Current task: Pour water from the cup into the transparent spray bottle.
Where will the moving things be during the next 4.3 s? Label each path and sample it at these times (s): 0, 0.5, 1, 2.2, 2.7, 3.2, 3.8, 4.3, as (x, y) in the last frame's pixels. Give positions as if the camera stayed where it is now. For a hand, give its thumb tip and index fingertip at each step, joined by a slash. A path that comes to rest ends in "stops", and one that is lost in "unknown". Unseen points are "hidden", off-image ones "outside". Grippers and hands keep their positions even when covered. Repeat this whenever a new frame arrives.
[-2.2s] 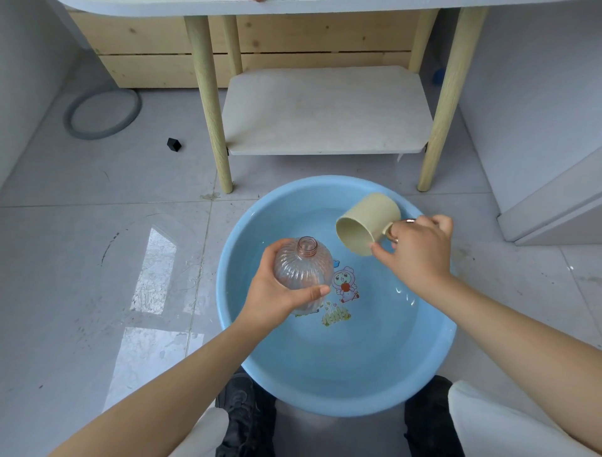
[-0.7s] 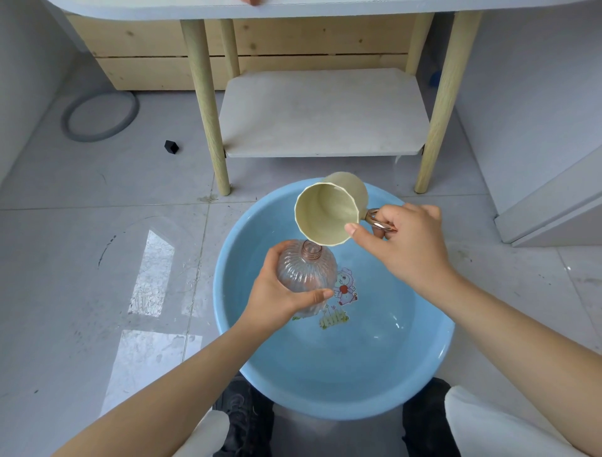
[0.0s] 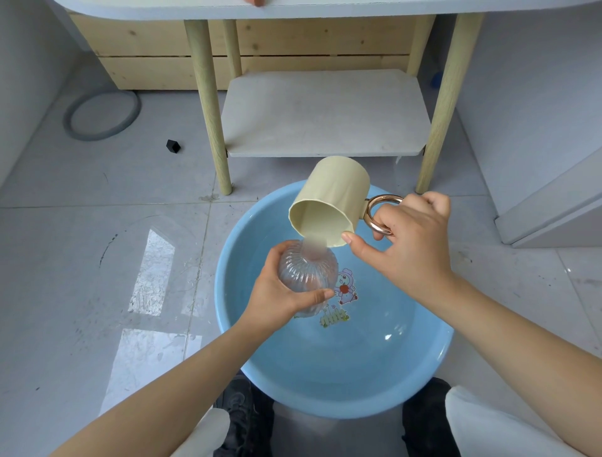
cream cup with rose-gold ring handle: (330, 200) (327, 195) (321, 190) (365, 235) (350, 264) (344, 214) (329, 202) (327, 201)
right hand: (347, 224)/(384, 236) (346, 222)/(385, 231) (342, 218)/(382, 227) (379, 269)/(399, 263) (353, 266)/(384, 278) (361, 224)/(398, 247) (342, 226)/(375, 241) (343, 226)/(376, 240)

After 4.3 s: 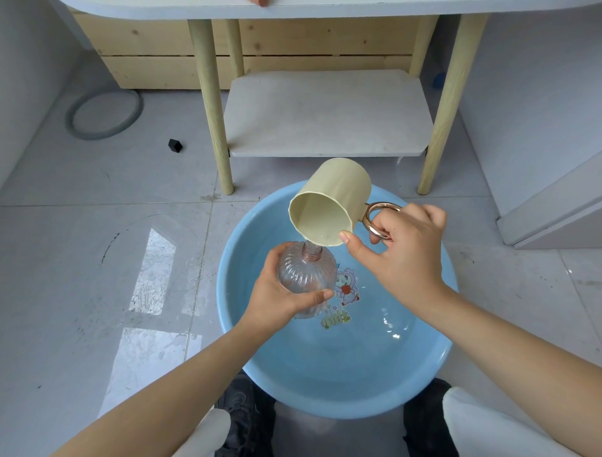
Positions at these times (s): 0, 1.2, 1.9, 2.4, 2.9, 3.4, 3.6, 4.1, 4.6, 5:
cream cup with rose-gold ring handle: (330, 201) (329, 192) (329, 192) (341, 198) (362, 223) (357, 213) (357, 228) (394, 128) outside outside
transparent ribbed spray bottle: (308, 274) (307, 274) (307, 274) (303, 272) (295, 263) (288, 263) (286, 258) (278, 172) outside outside
left hand: (334, 296)/(302, 248) (331, 295)/(303, 248) (330, 294)/(301, 247) (326, 293)/(298, 247) (320, 283)/(288, 237) (312, 280)/(280, 236) (312, 274)/(277, 228) (320, 195)/(267, 121) outside outside
right hand: (346, 226)/(379, 240) (346, 222)/(382, 235) (346, 221)/(384, 234) (354, 210)/(396, 236) (366, 252)/(392, 251) (369, 239)/(392, 239) (361, 232)/(399, 244) (441, 109)/(476, 155) outside outside

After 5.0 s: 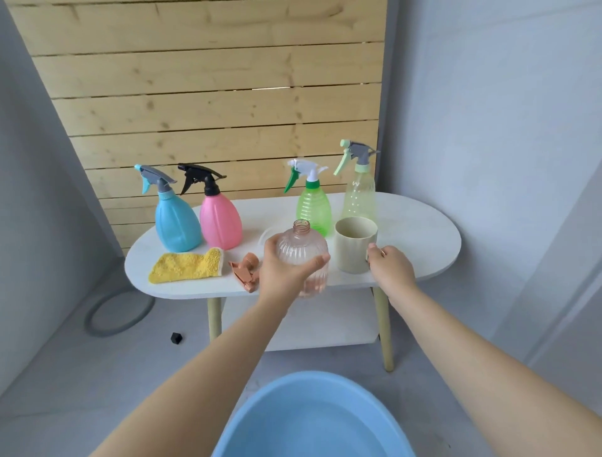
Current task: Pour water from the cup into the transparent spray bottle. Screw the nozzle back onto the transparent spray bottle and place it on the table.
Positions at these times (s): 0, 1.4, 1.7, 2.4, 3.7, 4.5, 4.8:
transparent ribbed spray bottle: (303, 256) (309, 252) (309, 252) (309, 252) (316, 249) stops
salmon-pink spray nozzle: (246, 271) (261, 269) (258, 271) (277, 231) (346, 95) (323, 144) (306, 187)
left hand: (325, 255)/(290, 234) (268, 274)/(256, 258) (268, 277)/(255, 259) (255, 211)/(280, 242) (314, 208)/(317, 209) (311, 216)/(312, 218) (313, 221)/(301, 215)
right hand: (374, 243)/(372, 264) (300, 279)/(303, 272) (292, 279)/(291, 269) (270, 244)/(264, 224) (353, 90)/(347, 112) (324, 147)/(320, 154) (309, 187)/(306, 192)

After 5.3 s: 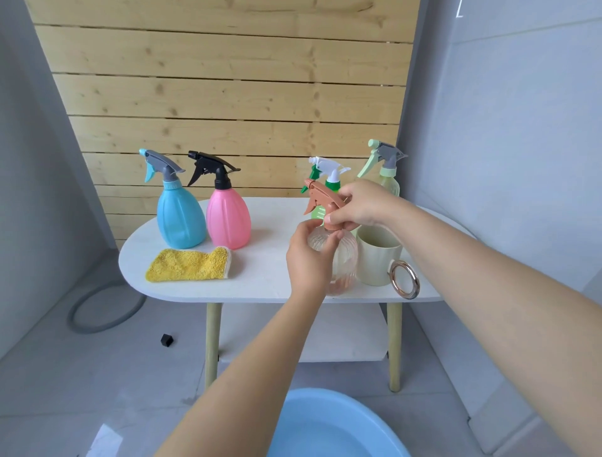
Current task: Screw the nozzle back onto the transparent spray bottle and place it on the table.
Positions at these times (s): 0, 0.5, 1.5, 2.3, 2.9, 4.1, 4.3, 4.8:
salmon-pink spray nozzle: (325, 198) (331, 199) (335, 213) (330, 204) (339, 210) stops
left hand: (339, 228)/(322, 222) (338, 221)/(327, 213) (349, 248)/(311, 224) (350, 251)/(314, 225) (350, 252)/(313, 227) (349, 254)/(313, 227) (350, 255)/(313, 228) (354, 258)/(313, 229)
right hand: (325, 221)/(329, 214) (333, 178)/(312, 169) (316, 192)/(330, 208) (317, 201)/(312, 179) (322, 201)/(321, 202) (328, 207)/(321, 197) (317, 200)/(331, 200) (339, 199)/(319, 203)

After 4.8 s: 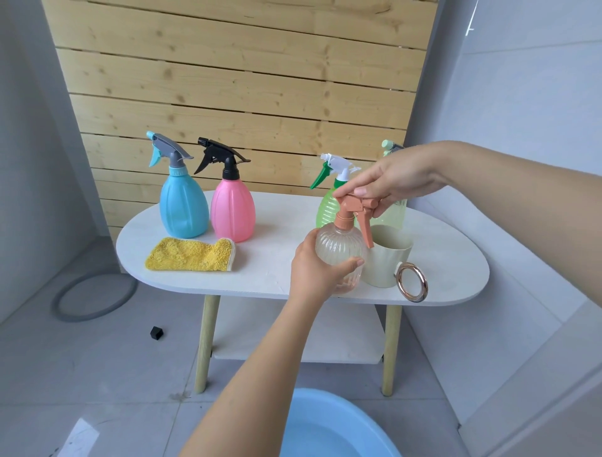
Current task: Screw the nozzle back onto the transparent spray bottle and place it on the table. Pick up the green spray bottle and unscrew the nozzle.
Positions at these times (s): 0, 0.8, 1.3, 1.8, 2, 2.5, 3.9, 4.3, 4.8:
transparent ribbed spray bottle: (340, 255) (341, 255) (341, 254) (340, 254) (340, 255) (340, 254) (316, 244) (288, 226) (284, 215)
salmon-pink spray nozzle: (352, 207) (341, 202) (343, 198) (352, 203) (354, 203) (349, 207) (311, 190) (283, 175) (281, 167)
left hand: (364, 258)/(321, 227) (359, 258)/(318, 227) (361, 260)/(318, 228) (359, 258)/(317, 228) (359, 259)/(318, 228) (359, 259)/(320, 227) (334, 248)/(291, 220) (304, 230)/(260, 205) (297, 221)/(260, 207)
right hand: (354, 196)/(333, 199) (317, 181)/(347, 192) (354, 191)/(323, 179) (339, 196)/(357, 190) (336, 195)/(362, 194) (353, 192)/(333, 197) (337, 202)/(332, 189) (314, 210)/(312, 223) (310, 202)/(303, 215)

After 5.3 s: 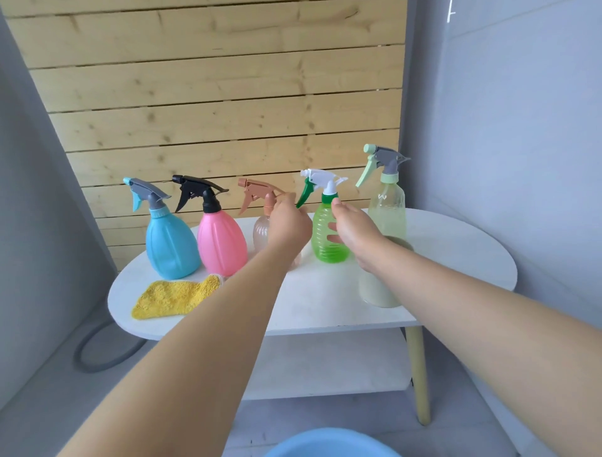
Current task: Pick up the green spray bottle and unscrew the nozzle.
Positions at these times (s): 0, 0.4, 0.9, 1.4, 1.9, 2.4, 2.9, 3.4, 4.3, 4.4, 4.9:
green ribbed spray bottle: (330, 233) (330, 239) (299, 376) outside outside outside outside outside outside outside outside
white spray nozzle with green trigger: (323, 180) (326, 185) (268, 276) outside outside outside outside outside outside outside outside
left hand: (296, 209)/(295, 195) (306, 211)/(315, 213) (230, 318)/(240, 328) outside/(269, 453) outside outside outside outside outside outside (202, 437)/outside
right hand: (334, 198)/(326, 211) (342, 208)/(336, 201) (266, 368)/(289, 310) outside outside outside outside outside outside outside outside/(353, 439)

